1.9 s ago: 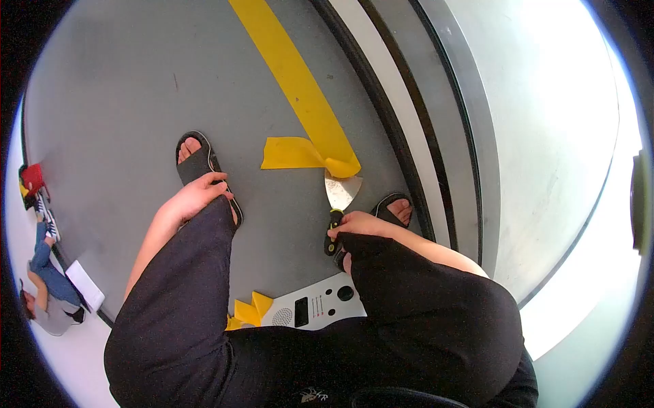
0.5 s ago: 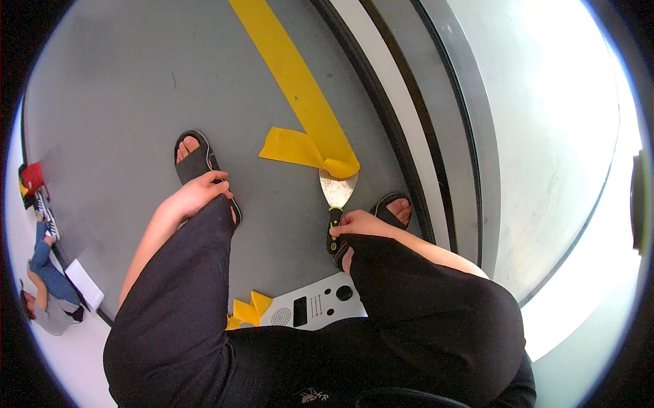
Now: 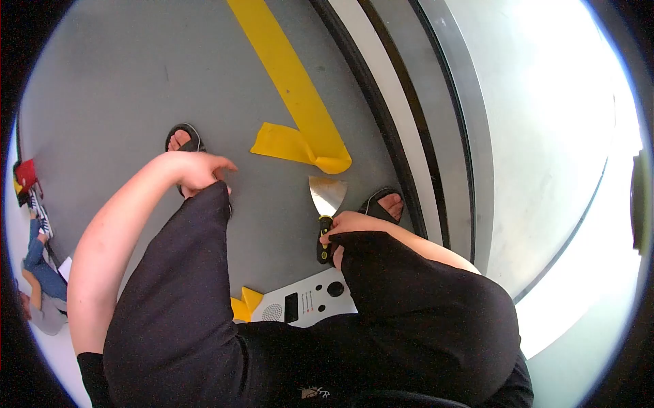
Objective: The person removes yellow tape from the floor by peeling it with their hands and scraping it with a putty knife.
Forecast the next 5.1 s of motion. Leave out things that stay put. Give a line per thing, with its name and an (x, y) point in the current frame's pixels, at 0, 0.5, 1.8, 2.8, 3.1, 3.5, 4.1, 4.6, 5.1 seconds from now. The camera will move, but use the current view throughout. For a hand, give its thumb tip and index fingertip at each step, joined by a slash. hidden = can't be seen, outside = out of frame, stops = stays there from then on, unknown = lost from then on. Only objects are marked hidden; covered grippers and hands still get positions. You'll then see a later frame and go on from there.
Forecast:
putty knife with black and yellow handle: (326, 215) (327, 214) (315, 205) (320, 182) (329, 205) (328, 211) (362, 204) (371, 155) (386, 192)
long yellow tape strip: (294, 146) (294, 159) (330, 191) (330, 189) (307, 180) (314, 190) (297, 175) stops
left hand: (224, 197)/(234, 171) (246, 168)/(266, 160) (261, 219)/(286, 220) (255, 222)/(281, 223) (237, 221)/(252, 218) (252, 225)/(267, 235) (216, 171)/(223, 163) (209, 169)/(188, 125) (207, 171)/(185, 128)
right hand: (321, 243)/(335, 242) (321, 243)/(337, 242) (316, 239)/(309, 224) (317, 232)/(310, 215) (319, 234)/(329, 232) (320, 236)/(337, 236) (368, 236)/(371, 221) (380, 199)/(392, 175) (409, 211)/(411, 203)

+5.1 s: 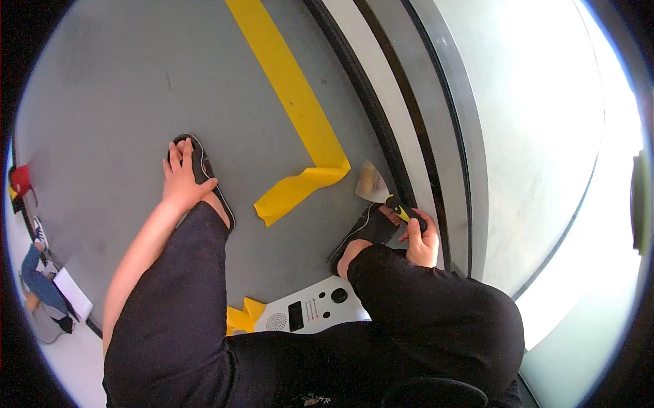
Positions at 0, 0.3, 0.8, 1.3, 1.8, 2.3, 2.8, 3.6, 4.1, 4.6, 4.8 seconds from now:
putty knife with black and yellow handle: (388, 200) (373, 191) (373, 189) (371, 190) (371, 191) (363, 214) (351, 217) (328, 223) (329, 207) (323, 225) (328, 209)
right hand: (411, 217)/(412, 211) (409, 201)/(400, 206) (404, 199)/(394, 202) (402, 201)/(386, 211) (396, 202)/(387, 202) (379, 231)/(378, 218) (357, 235)/(361, 233) (328, 249)/(332, 244) (325, 231)/(328, 232) (324, 246)/(326, 245) (322, 232)/(325, 235)

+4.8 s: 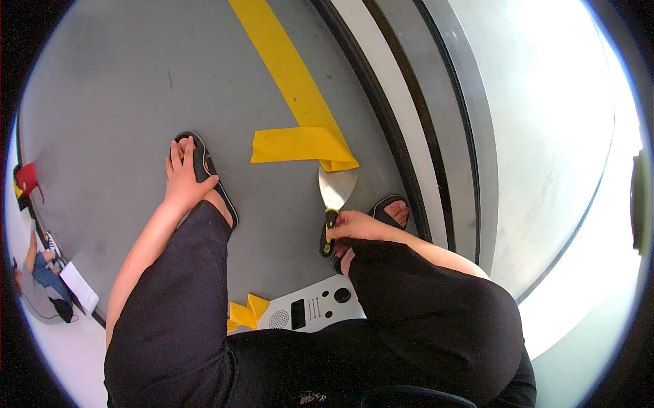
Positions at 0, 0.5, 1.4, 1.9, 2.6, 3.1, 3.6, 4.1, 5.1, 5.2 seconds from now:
putty knife with black and yellow handle: (332, 209) (325, 223) (335, 197) (333, 187) (350, 168) (355, 160) (353, 164) (349, 162) (350, 164) (345, 169)
long yellow tape strip: (308, 144) (308, 144) (308, 144) (298, 148) (304, 148) (311, 136) (307, 137) (308, 135) (318, 135) (316, 135)
right hand: (325, 233)/(328, 235) (328, 247)/(330, 241) (343, 205)/(340, 211) (352, 189)/(341, 180) (352, 179)/(354, 167) (356, 166)/(358, 156) (353, 163)/(356, 154) (352, 166)/(358, 157) (352, 175)/(358, 161) (346, 179)/(351, 164)

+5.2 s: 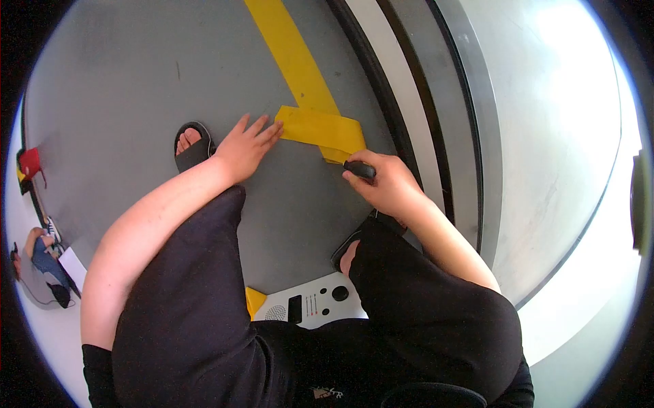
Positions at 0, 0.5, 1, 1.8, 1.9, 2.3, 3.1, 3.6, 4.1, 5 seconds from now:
putty knife with black and yellow handle: (349, 165) (340, 183) (350, 180) (343, 179) (341, 181) (344, 184) (381, 170) (380, 175) (367, 175) (386, 183)
long yellow tape strip: (323, 129) (319, 128) (321, 130) (321, 130) (321, 130) (320, 129) (323, 184) (313, 179) (311, 179) (311, 170)
right hand: (351, 175)/(356, 160) (340, 204)/(348, 192) (349, 197)/(359, 187) (344, 197)/(353, 186) (343, 197)/(351, 185) (348, 204)/(352, 188) (381, 190)/(393, 171) (384, 183)/(386, 175) (368, 189)/(370, 175) (388, 193)/(392, 184)

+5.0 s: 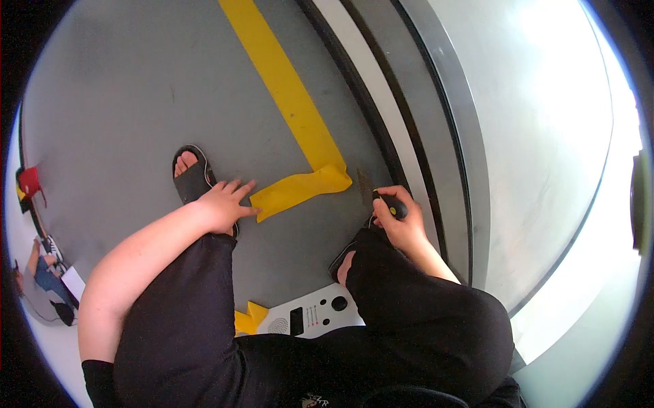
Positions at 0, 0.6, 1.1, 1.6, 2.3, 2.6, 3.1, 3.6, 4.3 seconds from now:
putty knife with black and yellow handle: (375, 196) (372, 206) (367, 200) (360, 195) (350, 191) (347, 190) (345, 195) (376, 207) (381, 205)
long yellow tape strip: (304, 187) (333, 175) (333, 169) (326, 180) (303, 192) (303, 192) (303, 192) (303, 190) (312, 183)
left hand: (229, 227)/(259, 211) (324, 195)/(335, 173) (338, 177)/(333, 168) (331, 171)/(320, 168) (252, 218)/(255, 198) (204, 241)/(208, 221) (242, 221)/(268, 218) (246, 215)/(264, 210) (254, 207)/(267, 198)
right hand: (377, 205)/(380, 196) (373, 223)/(377, 207) (367, 215)/(373, 199) (358, 207)/(366, 189) (351, 206)/(357, 190) (349, 201)/(354, 186) (347, 210)/(351, 189) (393, 222)/(390, 205) (399, 220)/(395, 212)

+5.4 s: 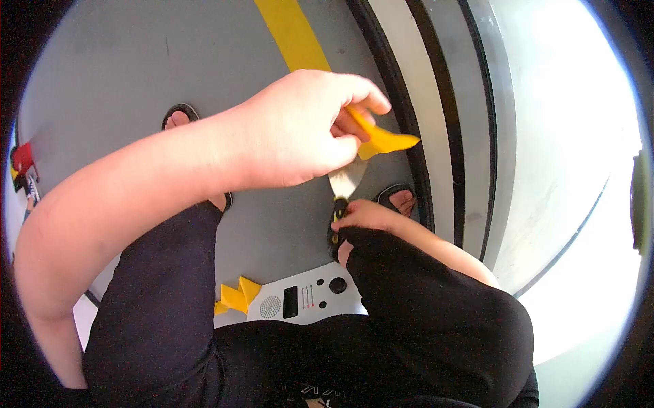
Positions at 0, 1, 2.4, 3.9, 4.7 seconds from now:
putty knife with black and yellow handle: (341, 199) (389, 182) (388, 186) (329, 188) (372, 190)
long yellow tape strip: (380, 141) (310, 136) (305, 140) (351, 118) (299, 136)
left hand: (354, 140)/(380, 116) (248, 123)/(243, 118) (230, 149)/(225, 139) (329, 123)/(366, 85) (230, 135)/(245, 99)
right hand: (333, 230)/(344, 229) (384, 214)/(389, 196) (400, 198)/(404, 192) (322, 217)/(328, 222) (379, 212)/(379, 212)

